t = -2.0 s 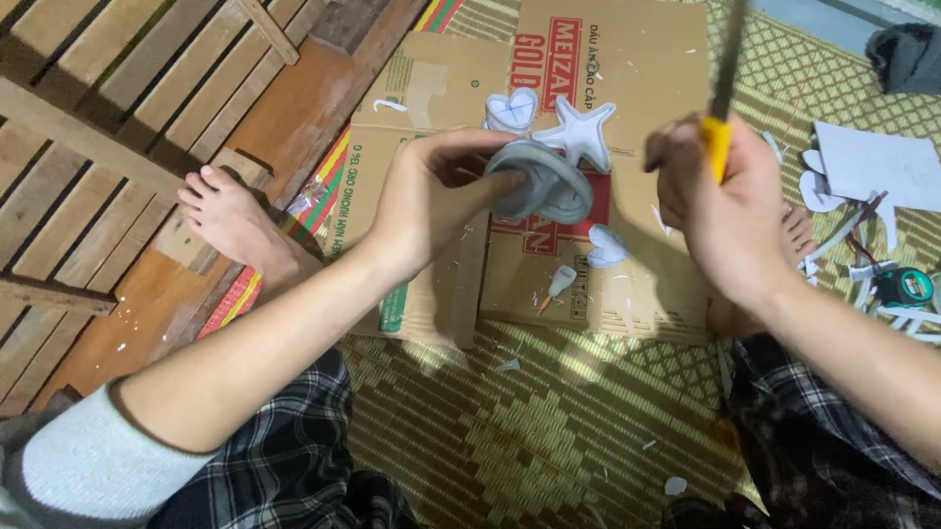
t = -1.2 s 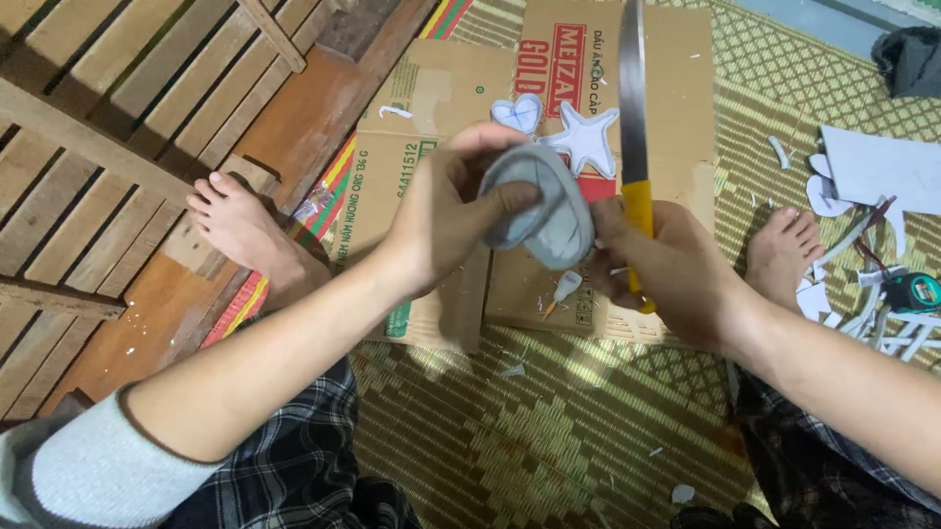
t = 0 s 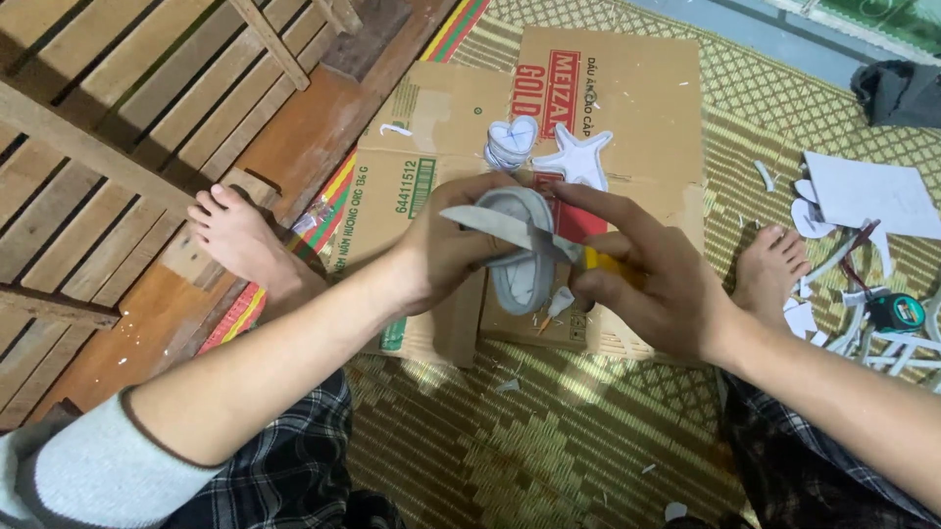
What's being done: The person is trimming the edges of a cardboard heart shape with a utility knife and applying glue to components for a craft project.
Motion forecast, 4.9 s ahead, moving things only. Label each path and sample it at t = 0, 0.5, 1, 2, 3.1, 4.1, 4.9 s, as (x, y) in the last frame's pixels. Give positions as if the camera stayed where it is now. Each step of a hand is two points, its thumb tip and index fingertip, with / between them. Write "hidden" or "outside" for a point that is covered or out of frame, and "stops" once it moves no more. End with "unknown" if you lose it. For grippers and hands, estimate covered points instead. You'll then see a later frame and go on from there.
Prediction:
gray heart-shaped craft piece: (519, 253) (518, 265) (515, 278) (507, 291) (515, 303) (513, 274) (510, 291)
knife with yellow handle: (551, 245) (547, 253) (541, 275) (536, 293) (549, 307) (584, 242) (547, 292)
left hand: (520, 242)/(528, 214) (524, 255)/(540, 229) (524, 269)/(527, 251) (520, 276)/(523, 260) (527, 291)/(530, 268) (527, 272)/(524, 246) (533, 286)/(531, 267)
right hand: (577, 289)/(567, 193) (573, 298)/(548, 200) (571, 309)/(552, 227) (572, 332)/(552, 241) (581, 336)/(556, 241) (608, 279)/(577, 191) (578, 317)/(545, 242)

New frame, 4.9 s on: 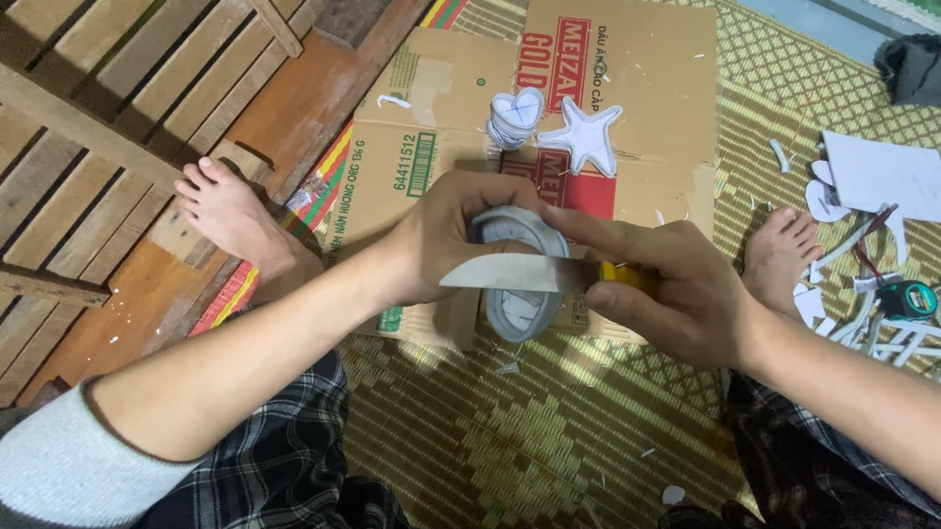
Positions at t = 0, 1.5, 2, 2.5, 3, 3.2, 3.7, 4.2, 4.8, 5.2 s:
gray heart-shaped craft piece: (519, 273) (524, 219) (535, 226) (538, 194) (540, 209) (518, 217) (517, 237) (524, 248) (523, 258) (515, 256)
knife with yellow handle: (559, 275) (618, 146) (627, 138) (644, 138) (578, 202) (563, 211) (555, 251) (560, 245) (547, 273) (548, 267)
left hand: (543, 268)/(542, 248) (546, 222)/(540, 197) (551, 222)/(551, 178) (540, 203)/(540, 159) (541, 224)/(538, 153) (534, 224)/(538, 155) (523, 227)/(529, 206) (533, 259)/(542, 233) (537, 263)/(548, 243) (529, 260)/(543, 233)
right hand: (591, 302)/(559, 222) (624, 204)/(595, 188) (590, 213)/(578, 209) (653, 168)/(612, 176) (610, 228)/(601, 232) (595, 246)/(600, 240) (584, 277)/(591, 257) (589, 271)/(598, 250) (577, 300)/(596, 264) (580, 300)/(594, 259)

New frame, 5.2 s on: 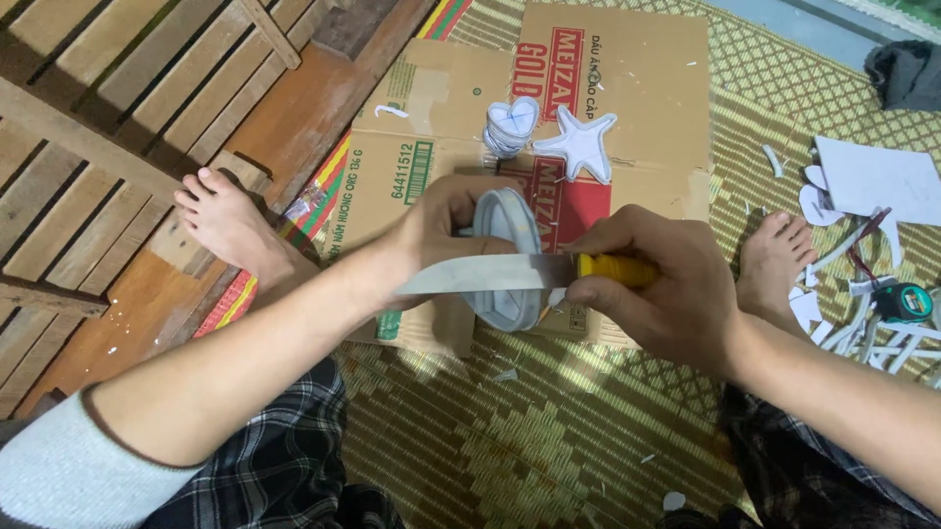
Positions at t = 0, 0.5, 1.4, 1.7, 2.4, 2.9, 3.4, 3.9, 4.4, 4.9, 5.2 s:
gray heart-shaped craft piece: (504, 260) (519, 273) (520, 268) (517, 282) (524, 266) (520, 270) (511, 248) (510, 255) (517, 259) (511, 261) (499, 267)
knife with yellow handle: (537, 270) (531, 291) (540, 280) (530, 296) (552, 271) (555, 272) (573, 257) (544, 259) (541, 259) (532, 251) (522, 261)
left hand: (518, 264)/(532, 236) (530, 281)/(538, 254) (527, 276)/(536, 250) (531, 285)/(531, 262) (540, 274)/(541, 248) (528, 285)/(534, 242) (528, 261)/(532, 225) (524, 256)/(531, 232) (537, 261)/(545, 238) (523, 267)/(535, 236) (508, 252)/(523, 243)
right hand: (569, 303)/(582, 262) (563, 315)/(578, 272) (565, 306)/(588, 269) (565, 320)/(581, 268) (579, 297)/(595, 261) (598, 293)/(590, 280) (602, 254)/(604, 275) (576, 286)/(589, 262) (571, 288)/(590, 263) (570, 278)/(579, 254) (560, 291)/(577, 259)

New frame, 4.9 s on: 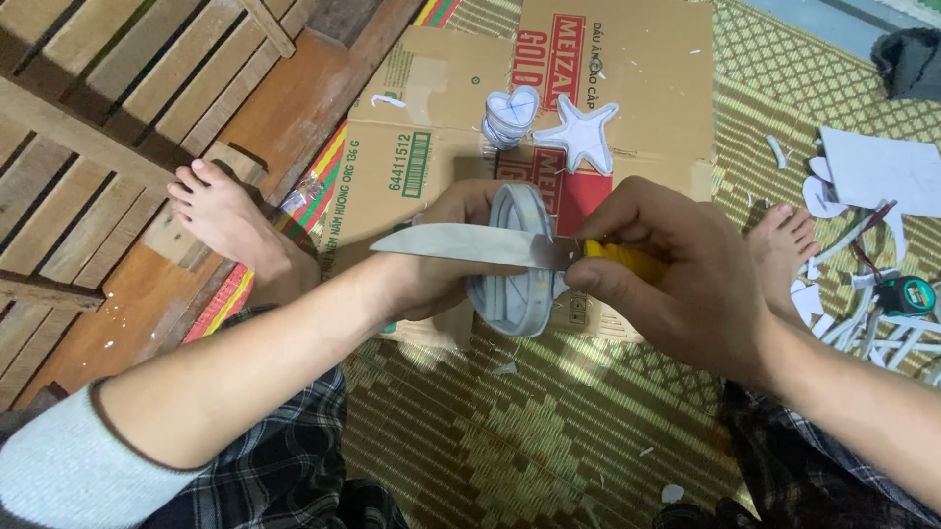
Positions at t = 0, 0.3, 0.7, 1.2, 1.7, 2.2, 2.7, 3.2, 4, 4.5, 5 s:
gray heart-shaped craft piece: (515, 260) (502, 265) (499, 276) (493, 269) (507, 254) (516, 256) (513, 243) (509, 237) (520, 277) stops
knife with yellow handle: (535, 250) (525, 260) (525, 277) (548, 268) (555, 249) (544, 250) (541, 232) (608, 164) (567, 230) (570, 230) (556, 248)
left hand: (526, 266)/(539, 234) (511, 250)/(526, 242) (518, 274)/(527, 251) (507, 263)/(511, 248) (523, 261)/(527, 234) (531, 262)/(539, 235) (535, 251)/(536, 223) (527, 240)/(530, 217) (536, 279)/(542, 249) (536, 281)/(545, 253) (538, 287)/(548, 266)
right hand: (574, 277)/(583, 253) (564, 290)/(580, 258) (565, 305)/(580, 269) (584, 294)/(604, 259) (582, 278)/(601, 253) (574, 278)/(595, 256) (575, 265)/(594, 245) (637, 184)/(607, 245) (615, 231)/(606, 307) (615, 232)/(609, 305) (604, 246)/(599, 313)

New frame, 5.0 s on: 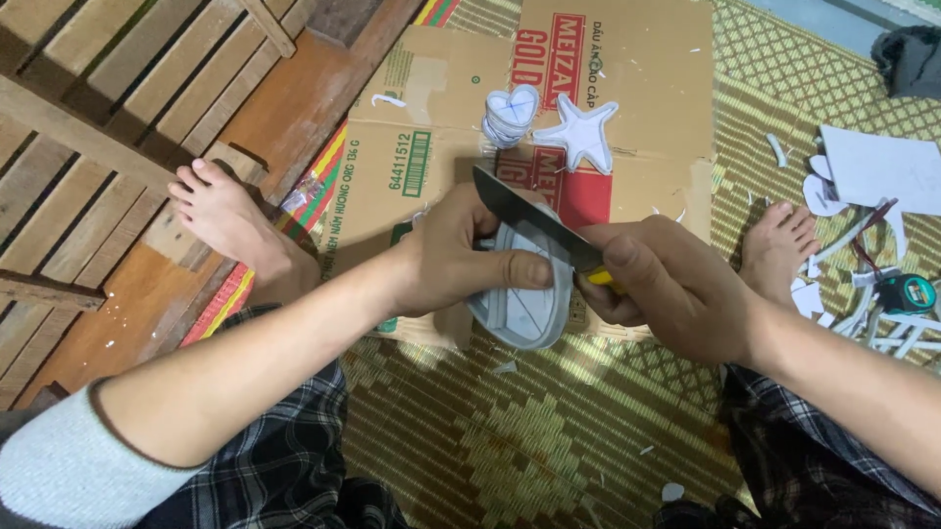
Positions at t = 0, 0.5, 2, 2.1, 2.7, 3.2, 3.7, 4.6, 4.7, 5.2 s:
gray heart-shaped craft piece: (523, 276) (521, 281) (542, 245) (542, 245) (550, 213) (551, 219) (554, 214) (544, 195) stops
knife with yellow handle: (563, 244) (559, 247) (628, 154) (633, 158) (676, 137) (684, 137) (698, 138) (650, 144) (646, 144) (642, 151)
left hand: (544, 283)/(554, 262) (545, 287)/(550, 268) (563, 259)/(560, 231) (560, 252)/(557, 225) (549, 245)/(546, 175) (547, 251)/(551, 194) (552, 248)/(554, 200) (543, 223)/(542, 167) (541, 224)/(543, 170) (538, 226)/(539, 161)
right hand: (613, 243)/(606, 310) (608, 249)/(603, 312) (638, 207)/(625, 248) (593, 248)/(601, 235) (595, 222)/(599, 209) (609, 202)/(597, 181) (612, 207)/(605, 189) (605, 196)/(594, 207) (605, 195)/(598, 204) (600, 203)/(595, 207)

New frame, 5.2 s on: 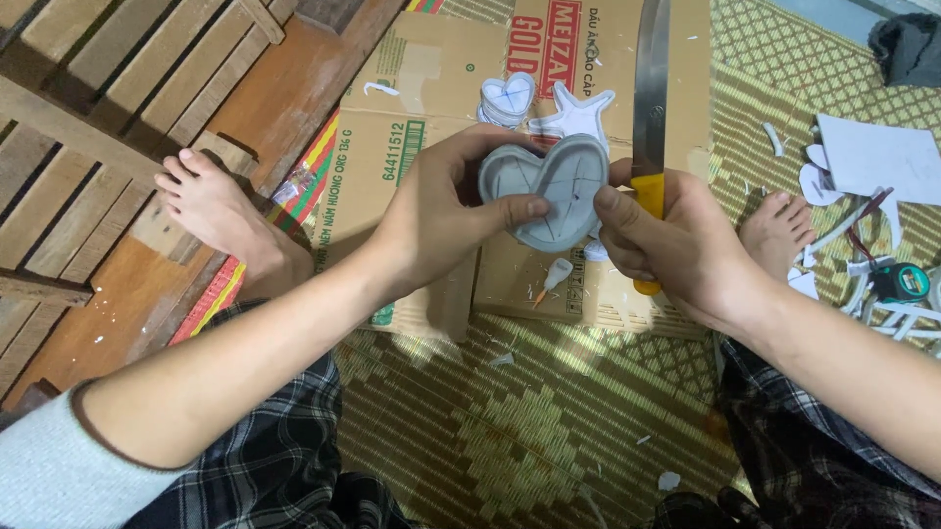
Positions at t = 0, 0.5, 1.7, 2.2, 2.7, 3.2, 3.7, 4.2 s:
gray heart-shaped craft piece: (547, 190) (547, 190) (548, 186) (551, 184) (559, 180) (548, 183) (474, 208) (479, 222)
knife with yellow handle: (648, 143) (650, 141) (650, 140) (651, 140) (659, 139) (643, 147) (620, 164) (619, 168)
left hand: (542, 217)/(544, 150) (539, 214)/(537, 148) (538, 215)/(538, 146) (541, 210)/(541, 144) (517, 178)/(524, 131) (506, 172)/(513, 133) (487, 169)/(504, 140) (500, 179)/(510, 150)
right hand: (604, 195)/(599, 199) (603, 193)/(599, 201) (609, 188)/(600, 213) (609, 186)/(607, 214) (618, 176)/(618, 213) (601, 208)/(588, 209) (595, 212)/(572, 227) (595, 203)/(557, 220)

